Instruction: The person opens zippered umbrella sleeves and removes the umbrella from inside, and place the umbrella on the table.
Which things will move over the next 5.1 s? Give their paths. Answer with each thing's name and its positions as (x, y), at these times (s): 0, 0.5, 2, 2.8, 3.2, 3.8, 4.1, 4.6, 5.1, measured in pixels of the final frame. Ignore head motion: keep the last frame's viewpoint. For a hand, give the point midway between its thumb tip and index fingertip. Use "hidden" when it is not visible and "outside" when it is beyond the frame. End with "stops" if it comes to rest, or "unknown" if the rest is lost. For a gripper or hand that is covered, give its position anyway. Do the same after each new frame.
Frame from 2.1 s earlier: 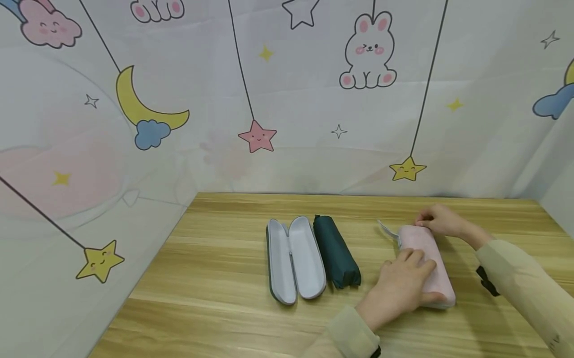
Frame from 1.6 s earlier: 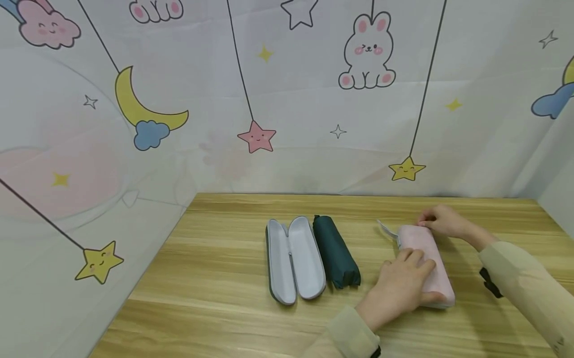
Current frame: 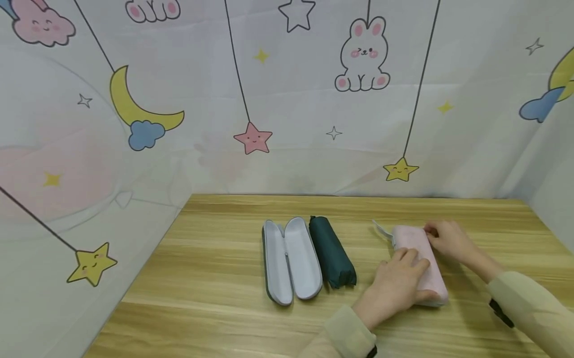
right hand: (416, 234) (418, 237) (421, 236) (423, 240) (424, 244) (425, 248) (427, 249) (427, 251) (429, 254)

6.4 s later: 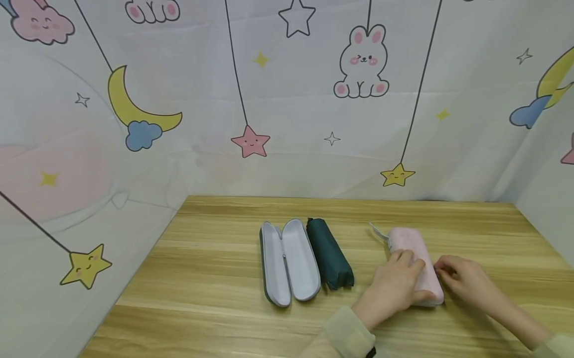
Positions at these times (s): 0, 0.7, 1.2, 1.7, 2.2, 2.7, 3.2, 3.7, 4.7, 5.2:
left hand: (421, 280) (421, 280) (420, 280) (421, 280) (420, 279) (422, 279) (422, 279) (424, 279) (430, 278) (434, 277)
right hand: (428, 270) (429, 274) (430, 277) (431, 282) (432, 286) (435, 287) (437, 291) (438, 293) (447, 298) (449, 298)

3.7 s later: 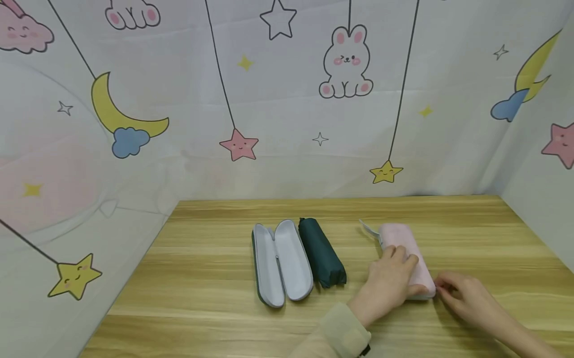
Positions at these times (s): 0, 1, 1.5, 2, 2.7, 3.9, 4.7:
left hand: (413, 275) (418, 273) (422, 272) (424, 272) (399, 264) (402, 263) (405, 265)
right hand: (427, 287) (435, 292) (438, 292) stops

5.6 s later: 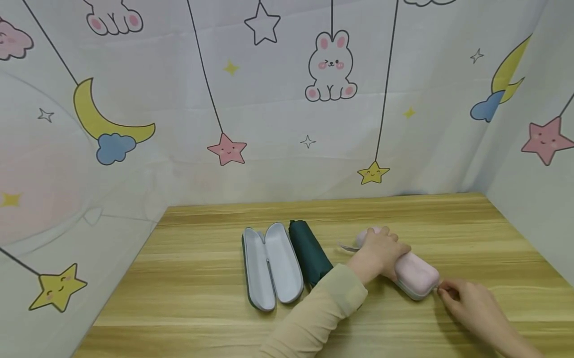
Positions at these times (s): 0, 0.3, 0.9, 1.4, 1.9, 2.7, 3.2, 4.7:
left hand: (396, 265) (397, 266) (397, 267) (397, 267) (397, 267) (399, 267) (399, 268) (378, 260)

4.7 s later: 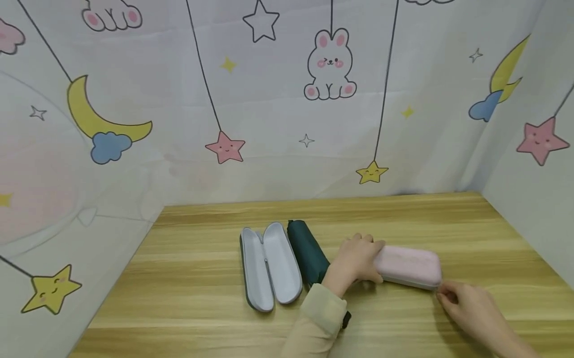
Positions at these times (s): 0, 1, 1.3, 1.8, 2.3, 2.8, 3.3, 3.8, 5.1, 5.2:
right hand: (430, 294) (426, 300) (423, 298) (421, 297) (419, 297) (417, 296) (414, 298) (414, 299) (401, 305) (400, 305)

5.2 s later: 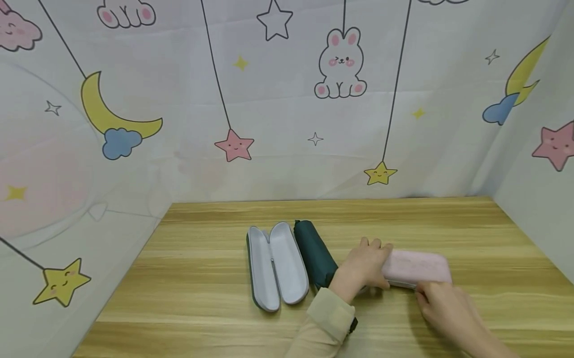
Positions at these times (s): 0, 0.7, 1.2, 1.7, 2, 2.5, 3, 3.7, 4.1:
right hand: (411, 297) (405, 299) (402, 297) (397, 296) (394, 296) (392, 295) (390, 295) (401, 292) (412, 271)

